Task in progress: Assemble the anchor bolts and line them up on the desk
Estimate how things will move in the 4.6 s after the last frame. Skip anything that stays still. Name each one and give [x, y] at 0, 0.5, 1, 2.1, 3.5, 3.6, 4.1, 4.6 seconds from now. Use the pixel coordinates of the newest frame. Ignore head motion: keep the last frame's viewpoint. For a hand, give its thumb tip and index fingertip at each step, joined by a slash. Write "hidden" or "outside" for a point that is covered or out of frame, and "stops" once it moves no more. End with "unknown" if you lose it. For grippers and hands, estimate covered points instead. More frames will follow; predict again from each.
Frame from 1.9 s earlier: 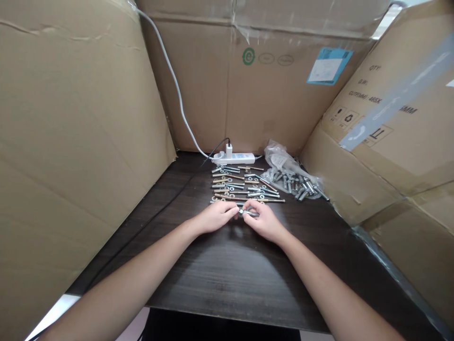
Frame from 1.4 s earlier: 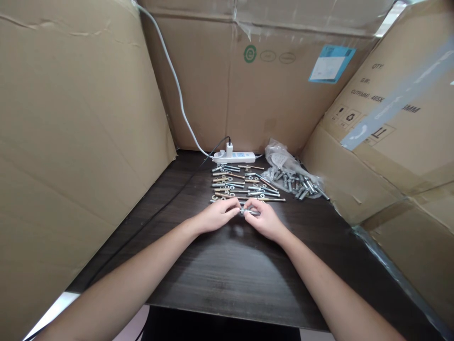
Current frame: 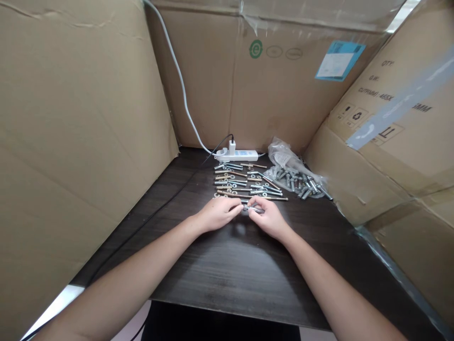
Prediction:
left hand: [243, 209]/[238, 215] [244, 209]/[238, 218] [244, 208]/[239, 216] [242, 203]/[242, 214] [244, 201]/[238, 206] [247, 203]/[239, 209] [252, 209]/[242, 213] [216, 204]/[211, 208]
right hand: [249, 213]/[249, 212] [251, 214]/[250, 212] [252, 213]/[251, 212] [245, 215]/[238, 208] [248, 209]/[245, 209] [248, 209]/[246, 210] [246, 213]/[242, 209] [255, 211]/[251, 208]

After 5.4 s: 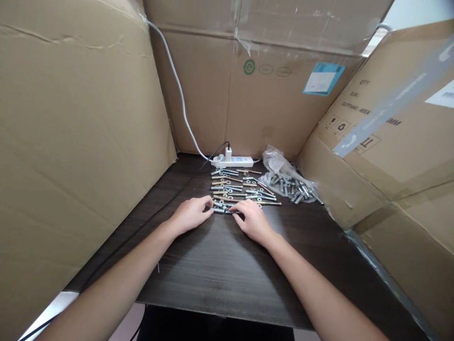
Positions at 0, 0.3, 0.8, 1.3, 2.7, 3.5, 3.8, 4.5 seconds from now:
silver anchor bolt: hidden hidden hidden hidden [313, 195] [245, 209] [245, 212] [244, 214]
left hand: [213, 211]/[211, 210] [219, 221]/[223, 224] [223, 223]/[230, 223] [217, 220]/[222, 224] [223, 204]/[222, 215] [237, 209]/[240, 207] [238, 208]/[239, 212] [236, 209]/[237, 213]
right hand: [235, 215]/[230, 214] [242, 214]/[239, 212] [244, 213]/[239, 213] [241, 217]/[238, 218] [311, 198]/[312, 194] [243, 212]/[238, 211] [241, 215]/[237, 214] [238, 218]/[236, 217]

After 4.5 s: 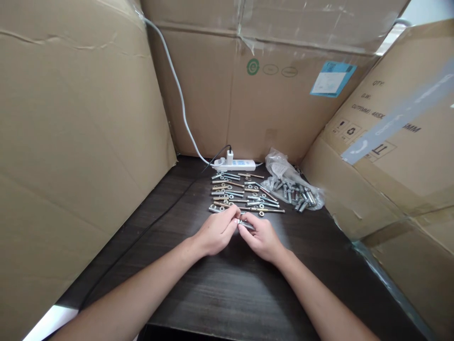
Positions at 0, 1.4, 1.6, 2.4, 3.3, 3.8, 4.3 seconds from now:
left hand: [237, 219]/[238, 223] [236, 214]/[238, 219] [238, 223]/[242, 220] [237, 224]/[244, 221] [233, 221]/[241, 218] [236, 222]/[241, 214] [240, 219]/[235, 229]
right hand: [239, 228]/[237, 227] [239, 227]/[238, 227] [242, 224]/[241, 223] [244, 224]/[242, 223] [244, 223]/[243, 220] [246, 222]/[246, 220] [241, 229]/[240, 227]

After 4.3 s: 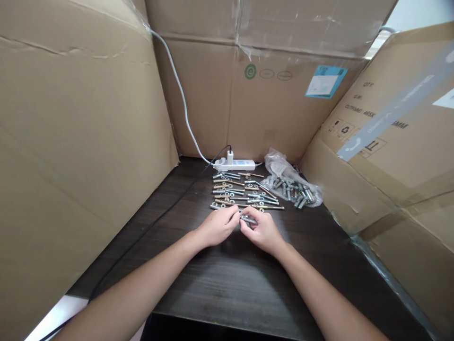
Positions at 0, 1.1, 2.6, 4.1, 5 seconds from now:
silver anchor bolt: [247, 219] [248, 214] [242, 215] [270, 212] [278, 209]
left hand: [240, 214]/[235, 223] [235, 209]/[237, 221] [239, 206]/[236, 217] [257, 213]/[256, 210] [267, 223]/[274, 220]
right hand: [241, 223]/[240, 221] [243, 218]/[239, 208] [243, 219]/[238, 214] [277, 213]/[273, 212] [281, 209]/[277, 207]

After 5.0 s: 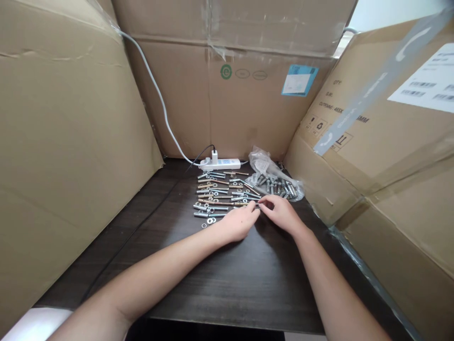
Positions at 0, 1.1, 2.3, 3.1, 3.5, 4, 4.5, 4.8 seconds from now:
silver anchor bolt: hidden [286, 195] [237, 216] [240, 218] [239, 222] [240, 222] stops
left hand: [249, 221]/[256, 217] [221, 223]/[215, 231] [230, 217]/[233, 215] [230, 218]/[235, 216] [230, 217]/[230, 221] [231, 217]/[227, 225] [230, 225]/[238, 220] [233, 220]/[230, 227]
right hand: [262, 206]/[259, 204] [284, 199]/[284, 200] [234, 218]/[231, 216] [235, 221]/[234, 217] [233, 227]/[233, 225] [235, 228]/[234, 224] stops

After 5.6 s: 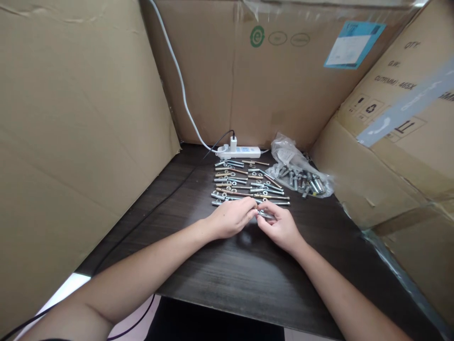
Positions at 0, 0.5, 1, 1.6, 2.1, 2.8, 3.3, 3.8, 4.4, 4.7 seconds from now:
left hand: [256, 213]/[255, 215] [251, 218]/[261, 211] [256, 212]/[255, 213] [254, 215]/[259, 210] [253, 209]/[247, 219] [255, 212]/[258, 210] [253, 210]/[250, 217] [255, 214]/[252, 219] [250, 204]/[250, 213] [253, 207]/[251, 217]
right hand: [257, 218]/[256, 216] [257, 217]/[256, 215] [257, 217]/[257, 214] [258, 215]/[256, 209] [254, 219]/[253, 216] [257, 214]/[255, 212] [254, 219]/[252, 219] [255, 218]/[254, 219] [258, 213]/[256, 209] [252, 219]/[248, 211]

